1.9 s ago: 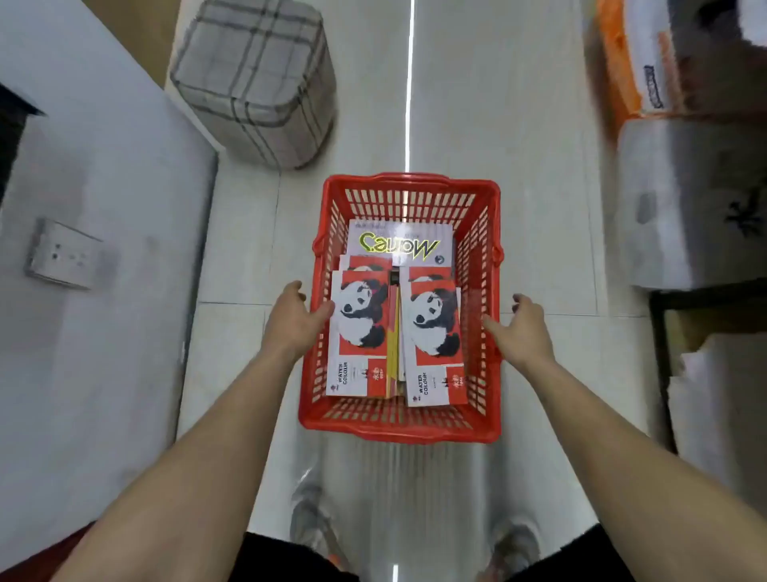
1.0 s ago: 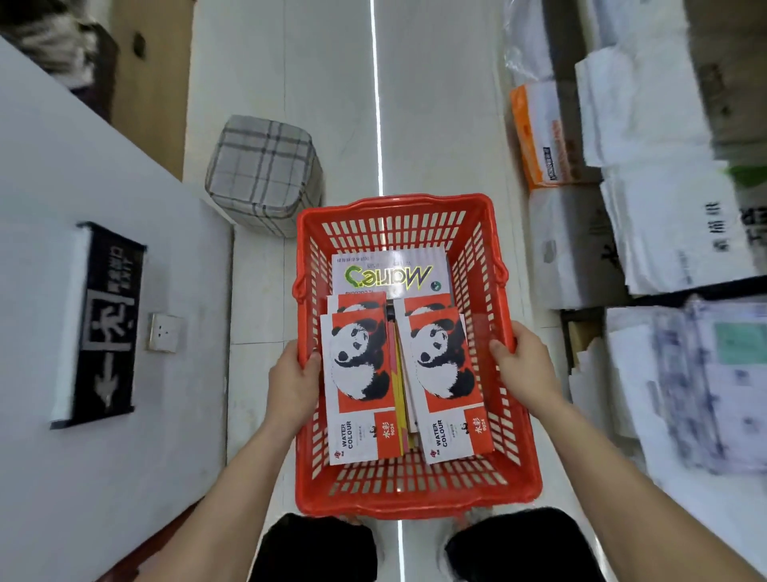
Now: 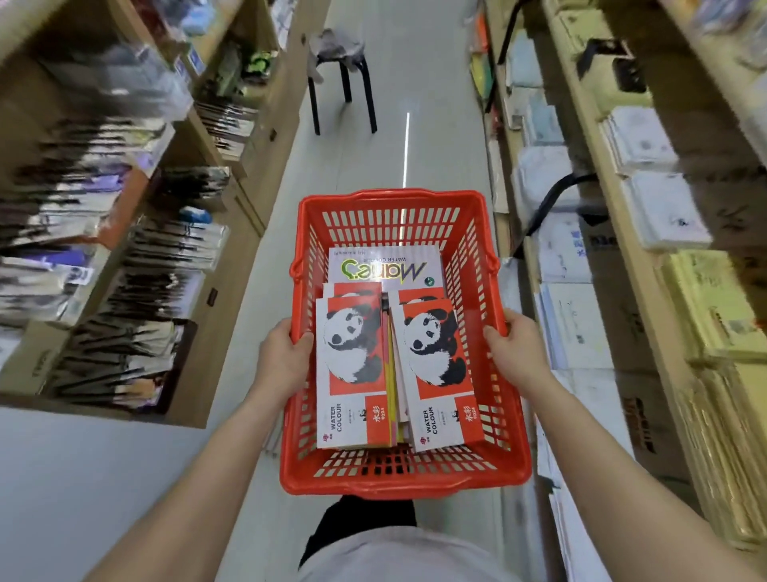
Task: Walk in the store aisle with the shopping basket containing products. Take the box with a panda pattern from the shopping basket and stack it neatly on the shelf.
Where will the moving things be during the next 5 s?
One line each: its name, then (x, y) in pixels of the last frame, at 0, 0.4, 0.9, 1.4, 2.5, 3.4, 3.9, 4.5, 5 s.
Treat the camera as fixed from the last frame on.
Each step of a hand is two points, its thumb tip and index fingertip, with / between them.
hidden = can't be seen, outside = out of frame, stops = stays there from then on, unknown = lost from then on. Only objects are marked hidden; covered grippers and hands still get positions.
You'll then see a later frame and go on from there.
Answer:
red plastic shopping basket: (399, 344) (400, 165) (393, 30) outside outside stops
stack of panda watercolour boxes: (352, 368) (352, 368) (352, 368) (352, 368) (352, 368) outside outside outside outside
stack of panda watercolour boxes: (437, 370) (437, 370) (437, 370) (437, 370) (437, 370) (437, 370) (437, 370) (437, 370) (349, 7)
left hand: (310, 328)/(313, 327) (332, 153)/(335, 156) (341, 24)/(343, 28) outside outside outside outside outside/(328, 6) (348, 0)/(342, 2)
right hand: (489, 324)/(482, 315) (468, 151)/(462, 147) (437, 12)/(436, 14) outside outside outside outside outside outside

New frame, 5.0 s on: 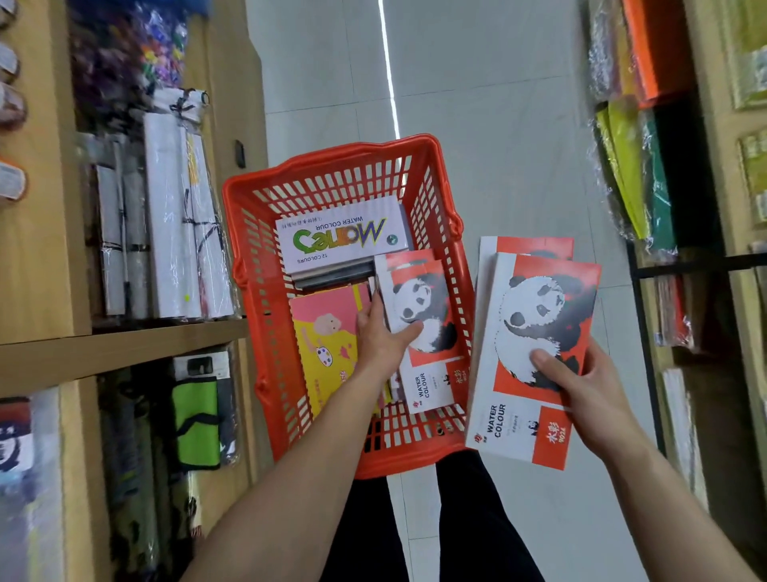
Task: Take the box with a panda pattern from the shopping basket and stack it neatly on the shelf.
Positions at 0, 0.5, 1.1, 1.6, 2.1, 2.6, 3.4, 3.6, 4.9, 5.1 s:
stack of panda watercolour boxes: (532, 354) (528, 356) (505, 360) (93, 518) outside hidden hidden hidden hidden hidden
stack of panda watercolour boxes: (425, 332) (425, 342) (384, 368) hidden hidden hidden hidden hidden hidden hidden
left hand: (422, 324)/(388, 286) (417, 330)/(393, 299) (377, 365)/(342, 321) unknown
right hand: (535, 357)/(537, 328) (527, 355)/(533, 330) (510, 359)/(519, 316) unknown

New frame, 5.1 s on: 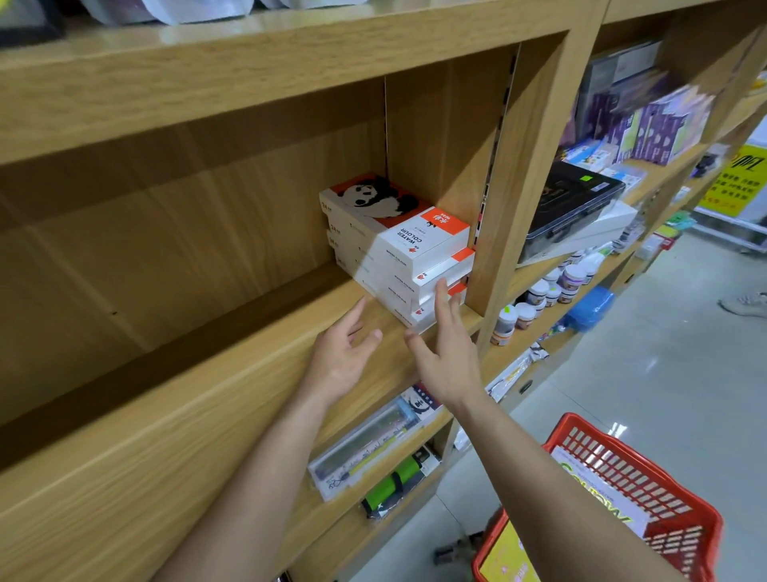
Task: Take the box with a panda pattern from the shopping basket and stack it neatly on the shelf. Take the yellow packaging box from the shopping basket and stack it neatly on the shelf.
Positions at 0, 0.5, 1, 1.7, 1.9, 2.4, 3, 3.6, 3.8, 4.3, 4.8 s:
red plastic shopping basket: (603, 522) (603, 522) (603, 522) (602, 550) (601, 551) (600, 549) (600, 552) (597, 556) stops
stack of panda watercolour boxes: (395, 278) (411, 286) stops
stack of yellow-pink and blue paint boxes: (509, 557) (509, 557) (509, 557) (530, 552) (528, 553) (528, 553) (532, 555) (533, 547) (538, 541) (576, 504) (567, 510)
left hand: (377, 333)/(361, 296) (407, 338)/(409, 314) (558, 544)/(551, 514) (524, 495)/(533, 474) (521, 493)/(527, 475) (521, 496)/(533, 478) (521, 496)/(532, 486) (520, 496)/(528, 491) stops
right hand: (408, 326)/(444, 273) (442, 350)/(462, 292) (638, 570)/(650, 553) (553, 520)/(567, 528) (547, 515)/(560, 527) (546, 519)/(550, 522) (551, 527)/(561, 513) (552, 522)/(559, 508) (557, 517)/(565, 504) (590, 493)/(607, 484) (579, 487)/(624, 502)

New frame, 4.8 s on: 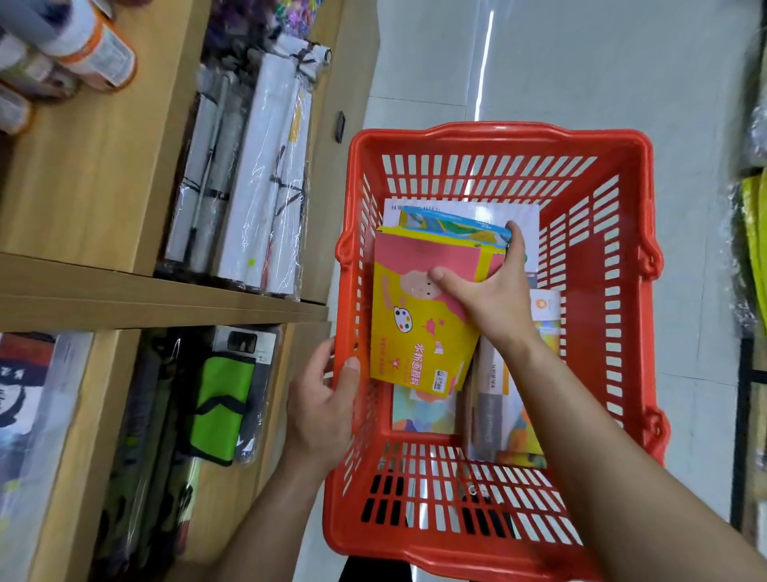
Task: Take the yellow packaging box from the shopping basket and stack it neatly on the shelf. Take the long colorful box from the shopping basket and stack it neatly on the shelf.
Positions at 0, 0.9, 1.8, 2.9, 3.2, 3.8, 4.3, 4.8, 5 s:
stack of yellow-pink and blue paint boxes: (431, 308) (546, 431) hidden hidden hidden hidden hidden hidden hidden
left hand: (352, 357)/(359, 341) (510, 433)/(481, 353) unknown
right hand: (428, 269)/(502, 221) (584, 369)/(634, 230) unknown

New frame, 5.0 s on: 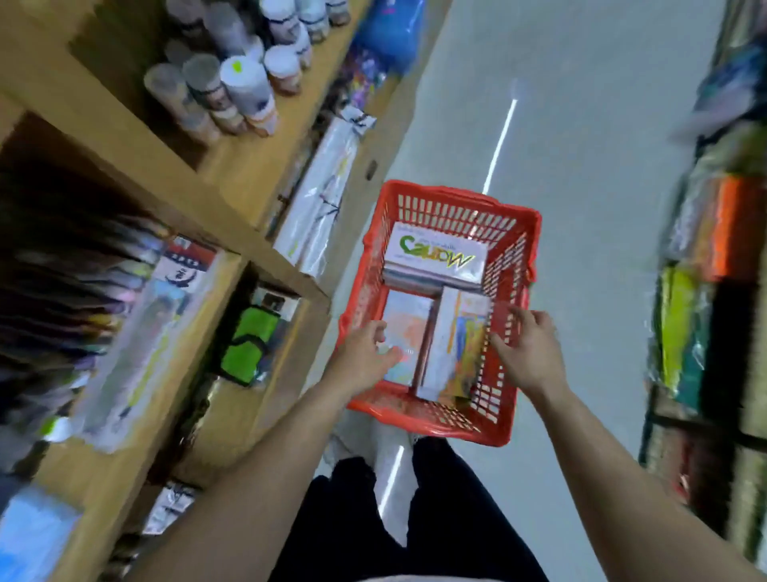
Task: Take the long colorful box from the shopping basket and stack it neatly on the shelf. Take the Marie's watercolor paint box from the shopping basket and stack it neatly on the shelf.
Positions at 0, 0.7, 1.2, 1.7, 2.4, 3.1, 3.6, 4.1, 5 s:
stack of long colorful boxes: (454, 346) (459, 346) (464, 335) (400, 317) outside hidden hidden outside hidden
left hand: (401, 355)/(384, 331) (462, 355)/(438, 333) (464, 340)/(444, 301) (390, 333)/(375, 292) unknown
right hand: (489, 339)/(507, 319) (497, 347)/(520, 312) (494, 345)/(517, 317) (418, 318)/(420, 277) outside unknown

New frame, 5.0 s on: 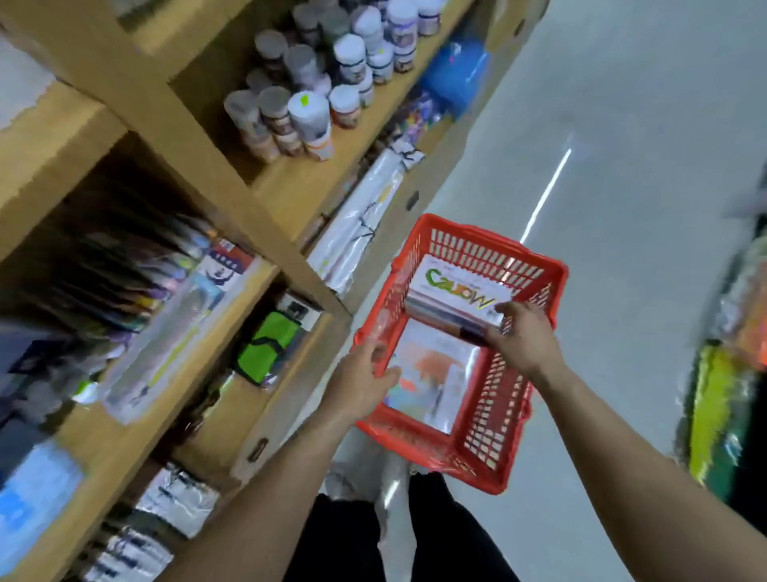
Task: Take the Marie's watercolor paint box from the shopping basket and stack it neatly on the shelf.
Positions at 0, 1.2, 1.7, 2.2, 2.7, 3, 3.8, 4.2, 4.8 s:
stack of white Marie's watercolour boxes: (459, 294) (449, 299) (451, 307) (451, 311) (451, 314) (446, 325) (447, 341) (465, 337) (315, 389)
left hand: (400, 371)/(387, 349) (431, 336)/(417, 326) (446, 322)/(426, 311) (444, 325)/(424, 310) (447, 328)/(424, 310) (439, 331)/(433, 317) (440, 337)/(442, 320) (445, 332)/(440, 302) (266, 416)/(216, 318)
right hand: (483, 331)/(495, 315) (473, 298)/(489, 304) (459, 295)/(485, 291) (457, 297)/(473, 305) (454, 298)/(471, 306) (443, 311)/(468, 308) (454, 334)/(468, 325) (482, 331)/(476, 315) (339, 396)/(329, 314)

